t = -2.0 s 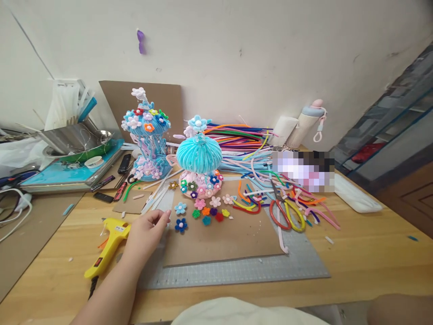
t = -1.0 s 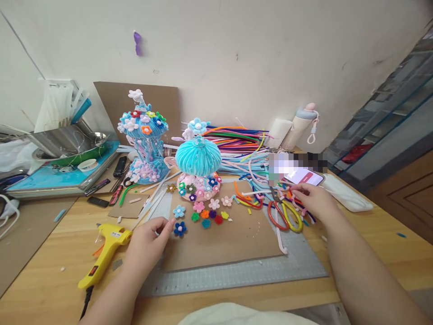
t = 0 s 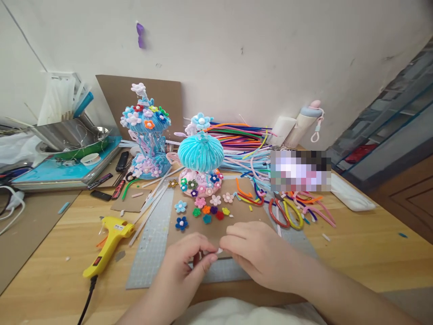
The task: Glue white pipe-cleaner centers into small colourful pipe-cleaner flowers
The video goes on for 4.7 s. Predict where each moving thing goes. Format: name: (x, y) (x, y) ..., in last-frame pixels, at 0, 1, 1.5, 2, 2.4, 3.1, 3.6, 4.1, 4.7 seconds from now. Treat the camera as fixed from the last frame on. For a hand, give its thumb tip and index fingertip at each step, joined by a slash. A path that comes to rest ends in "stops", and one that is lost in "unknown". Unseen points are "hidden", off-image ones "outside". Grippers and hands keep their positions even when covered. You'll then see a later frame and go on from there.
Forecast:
white pipe-cleaner piece: (219, 251) (207, 254) (208, 254) (208, 251) (208, 252) (213, 252) (210, 261) (210, 268) (217, 266)
left hand: (216, 257)/(219, 257) (203, 255)/(206, 261) (208, 252)/(209, 262) (205, 250)/(202, 257) (206, 251)/(205, 258) (216, 256)/(212, 257) (208, 249)/(212, 253) (207, 251)/(212, 255) (211, 256)/(216, 260)
right hand: (231, 252)/(230, 259) (215, 253)/(211, 253) (216, 254)/(215, 256) (217, 250)/(216, 252) (216, 252)/(215, 254) (222, 243)/(217, 247) (222, 269)/(215, 273) (221, 272)/(215, 278) (222, 263)/(219, 271)

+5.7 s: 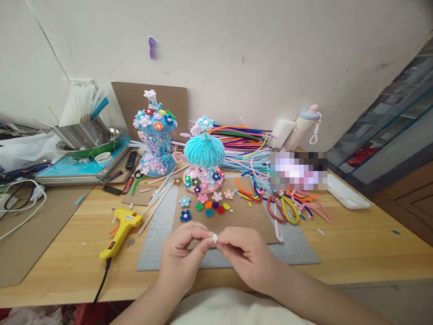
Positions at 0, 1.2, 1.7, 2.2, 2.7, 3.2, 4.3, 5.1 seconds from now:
white pipe-cleaner piece: (214, 238) hidden (222, 268) (215, 235) (213, 236) (218, 286) (214, 233) (255, 212)
left hand: (211, 238)/(213, 240) (206, 281)/(218, 291) (215, 249)/(222, 243) (218, 256)/(213, 263) (211, 264)/(220, 260) (216, 269)/(215, 278) (218, 241)/(220, 236) (245, 224)/(243, 227)
right hand: (220, 245)/(224, 259) (221, 284)/(232, 301) (223, 243)/(225, 252) (226, 254)/(224, 269) (220, 257)/(224, 269) (230, 272)/(224, 286) (227, 241)/(222, 251) (252, 224)/(250, 223)

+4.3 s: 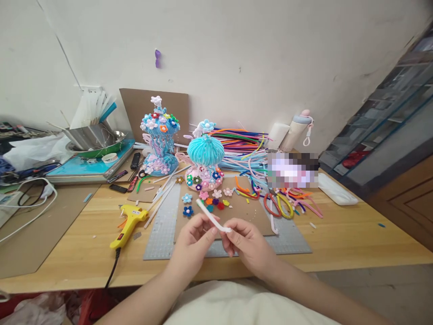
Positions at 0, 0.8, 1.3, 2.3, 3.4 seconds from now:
white pipe-cleaner piece: (214, 220) (251, 204) (263, 211) (254, 209) (257, 192)
red and yellow handled scissors: (276, 200) (276, 200) (276, 200) (271, 197) (294, 257)
left hand: (218, 226)/(220, 223) (242, 214)/(241, 217) (256, 218)/(257, 220) (246, 212)/(242, 214) (245, 200)/(243, 204)
right hand: (226, 227)/(222, 236) (249, 214)/(247, 214) (255, 214)/(251, 212) (275, 203)/(271, 199) (286, 253)/(289, 257)

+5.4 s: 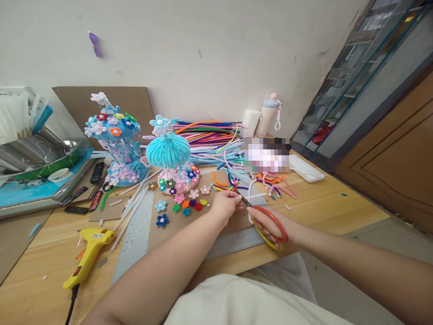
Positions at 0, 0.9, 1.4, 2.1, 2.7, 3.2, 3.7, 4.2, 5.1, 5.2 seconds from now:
white pipe-cleaner piece: (240, 196) hidden hidden hidden hidden hidden hidden (141, 259) (172, 230) (172, 232)
red and yellow handled scissors: (262, 221) (253, 190) (252, 192) (251, 191) (252, 192) stops
left hand: (244, 192)/(243, 191) (136, 258)/(139, 257) (129, 267)/(133, 271) (128, 276)/(133, 279) (130, 276)/(135, 277) (131, 277)/(133, 274) (132, 277)/(136, 272) (141, 259)/(140, 263) (175, 231)/(172, 231) (175, 231)/(172, 232)
right hand: (244, 207)/(253, 225) (251, 189)/(260, 198) (251, 192)/(257, 190) (251, 192)/(258, 195) (252, 192)/(259, 196) unknown

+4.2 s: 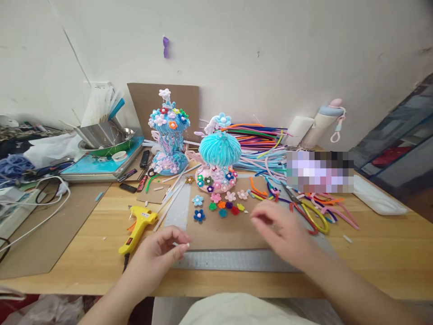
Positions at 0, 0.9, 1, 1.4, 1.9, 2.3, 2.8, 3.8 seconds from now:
white pipe-cleaner piece: (187, 245) (218, 225) (217, 227) (217, 227) (217, 228) (218, 228) (218, 230) (226, 222)
left hand: (188, 244)/(186, 247) (222, 227)/(217, 225) (222, 226)/(216, 227) (221, 228)/(216, 228) (220, 226)/(217, 227) (219, 228)/(217, 229) (218, 230)/(217, 234) unknown
right hand: (258, 218)/(255, 221) (218, 223)/(222, 225) (219, 225)/(221, 226) (220, 227)/(220, 230) (221, 229)/(221, 230) (222, 229)/(222, 231) (223, 233)/(223, 233) (229, 225)/(231, 226)

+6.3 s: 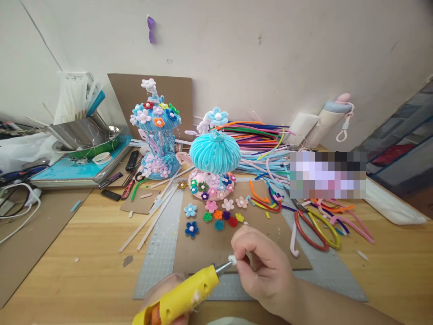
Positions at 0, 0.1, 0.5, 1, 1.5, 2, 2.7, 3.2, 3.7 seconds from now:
white pipe-cleaner piece: (233, 260) (233, 260) (232, 259) (241, 223) (244, 211) (245, 206) (233, 231) (236, 227) (231, 230)
yellow hot glue gun: hidden (182, 298) (156, 271) (135, 249) (122, 235) (118, 241) stops
small green pipe-cleaner flower: (208, 218) (208, 218) (208, 218) (208, 218) (208, 218) (209, 217) (219, 224) (218, 226) (223, 232)
right hand: (239, 257)/(241, 266) (239, 258)/(241, 264) (239, 258)/(241, 265) (238, 225)/(242, 230) (243, 209)/(245, 213) (246, 206)/(248, 209) (231, 229)/(235, 232) (233, 226)/(237, 230) (239, 234)/(236, 240)

